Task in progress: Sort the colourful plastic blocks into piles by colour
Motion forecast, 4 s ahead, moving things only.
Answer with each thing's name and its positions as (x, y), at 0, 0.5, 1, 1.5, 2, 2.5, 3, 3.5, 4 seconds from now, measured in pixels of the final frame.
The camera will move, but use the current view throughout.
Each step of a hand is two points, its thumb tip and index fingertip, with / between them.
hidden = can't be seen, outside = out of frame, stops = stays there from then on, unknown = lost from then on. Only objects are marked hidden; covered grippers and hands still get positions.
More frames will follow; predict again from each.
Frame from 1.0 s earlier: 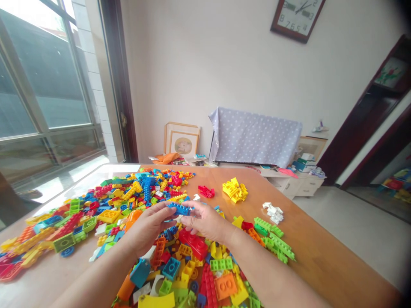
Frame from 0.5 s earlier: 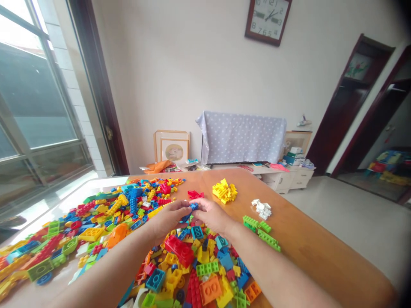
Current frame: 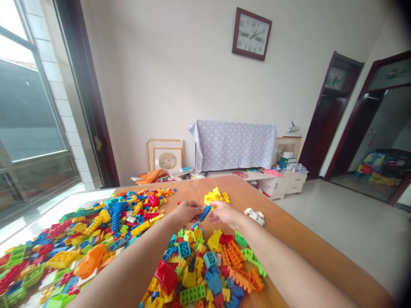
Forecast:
left hand: (208, 209)/(202, 211) (203, 211)/(197, 210) (201, 210)/(196, 209) (200, 214)/(198, 211) (187, 205)/(186, 202) (138, 208)/(138, 210) (102, 244)/(103, 242) (101, 250)/(104, 245) (103, 250)/(108, 245)
right hand: (212, 216)/(208, 205) (209, 213)/(205, 206) (210, 201)/(210, 196) (207, 206)/(203, 202) (203, 223)/(200, 217) (207, 213)/(206, 207) (193, 215)/(196, 210) (182, 213)/(187, 205) (180, 206)/(185, 203)

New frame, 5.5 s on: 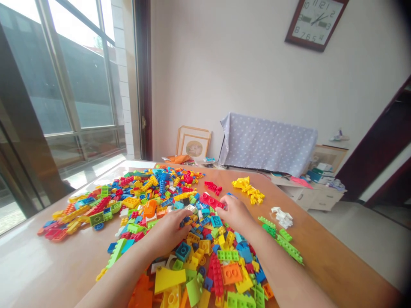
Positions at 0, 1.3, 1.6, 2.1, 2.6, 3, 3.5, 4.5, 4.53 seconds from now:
large red block: (212, 202) (212, 189) stops
left hand: (191, 225)/(195, 215) (190, 227)/(194, 220) (190, 227)/(194, 221) (190, 227)/(194, 222) (191, 226)/(193, 222) (190, 228)/(194, 221) (190, 231)/(197, 217) (193, 232)/(197, 226) (193, 232)/(197, 226)
right hand: (219, 208)/(222, 207) (214, 197)/(218, 195) (215, 197)/(218, 193) (234, 184)/(234, 186) (230, 218)/(226, 211) (221, 223)/(219, 217) (218, 216)/(212, 207) (231, 216)/(225, 212) (231, 217)/(225, 212)

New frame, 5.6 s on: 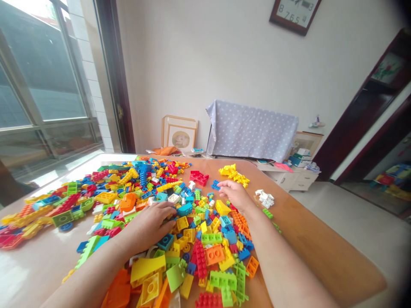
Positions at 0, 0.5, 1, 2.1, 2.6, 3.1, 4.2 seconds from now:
left hand: (175, 221)/(179, 215) (174, 221)/(179, 215) (173, 222)/(179, 212) (132, 199)/(128, 189) (109, 197)/(108, 189) (131, 202)/(138, 198) (147, 195)/(146, 191)
right hand: (221, 189)/(218, 187) (220, 203)/(224, 206) (209, 209)/(205, 202) (193, 216)/(190, 210) (193, 215)/(191, 210) (193, 216)/(190, 212) (191, 218)/(187, 213)

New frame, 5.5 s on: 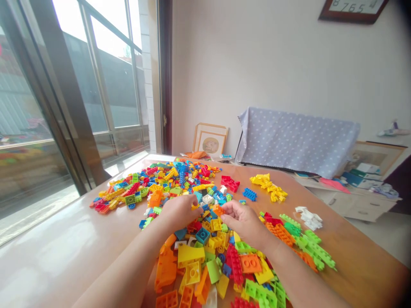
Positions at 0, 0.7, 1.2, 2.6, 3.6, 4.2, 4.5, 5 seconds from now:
orange studded block: (218, 210) (217, 213) (215, 213) (216, 206) (282, 179) (294, 213) (317, 210) (264, 208)
left hand: (203, 210)/(197, 208) (203, 218)/(198, 211) (202, 215)/(199, 213) (213, 212)/(217, 201) (203, 192)/(203, 191) (232, 211)/(227, 206) (243, 224)/(240, 216) (227, 212)/(226, 208)
right hand: (221, 217)/(221, 213) (220, 218)/(219, 216) (219, 218)/(218, 217) (216, 217)/(218, 203) (284, 184)/(286, 179) (294, 221)/(293, 212) (317, 216)/(315, 210) (269, 216)/(266, 207)

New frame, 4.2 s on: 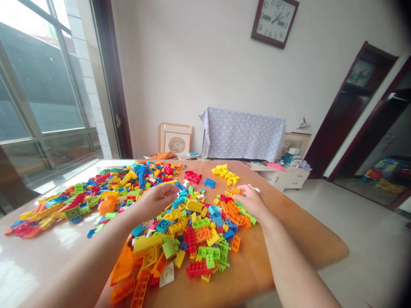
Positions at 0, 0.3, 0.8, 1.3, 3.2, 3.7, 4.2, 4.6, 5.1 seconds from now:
orange studded block: (235, 191) (248, 185) (212, 191) (186, 205) (173, 192) (172, 191) (167, 188) stops
small red block: (222, 197) (222, 197) (222, 197) (222, 197) (221, 193) (221, 195) (211, 178) (199, 171) (194, 173)
left hand: (181, 198)/(180, 196) (190, 206)/(191, 201) (179, 200)/(181, 198) (189, 212)/(195, 199) (177, 194)/(175, 190) (175, 194)/(174, 190) (172, 190)/(170, 190) stops
right hand: (234, 197)/(236, 190) (247, 188)/(248, 185) (215, 196)/(214, 190) (189, 215)/(186, 203) (222, 197)/(219, 195) (223, 198)/(220, 197) (212, 182)/(209, 179) (199, 174)/(197, 172) (191, 175)/(193, 171)

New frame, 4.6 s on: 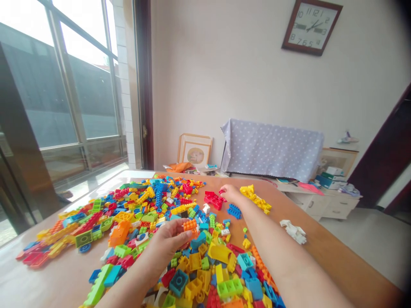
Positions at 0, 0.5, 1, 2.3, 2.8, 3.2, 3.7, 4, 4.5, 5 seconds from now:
orange studded block: (190, 226) (190, 226) (190, 226) (193, 228) (194, 227) (194, 228) (183, 217) (181, 217) (179, 214) (173, 209)
long red studded block: outside outside outside outside outside outside outside outside (207, 292) (197, 263)
left hand: (196, 231)/(194, 225) (195, 230)/(194, 224) (195, 230)/(193, 223) (201, 235)/(195, 225) (201, 236)/(196, 225) (202, 236)/(197, 225) (189, 226)/(185, 214) (188, 225)/(183, 212) (184, 220)/(180, 209) (177, 214)/(175, 205)
right hand: (222, 197)/(220, 193) (213, 197)/(215, 191) (209, 199)/(212, 193) (287, 228)/(282, 222) (281, 235)/(275, 227) (270, 237)/(265, 227) (258, 294)/(243, 243) outside unknown

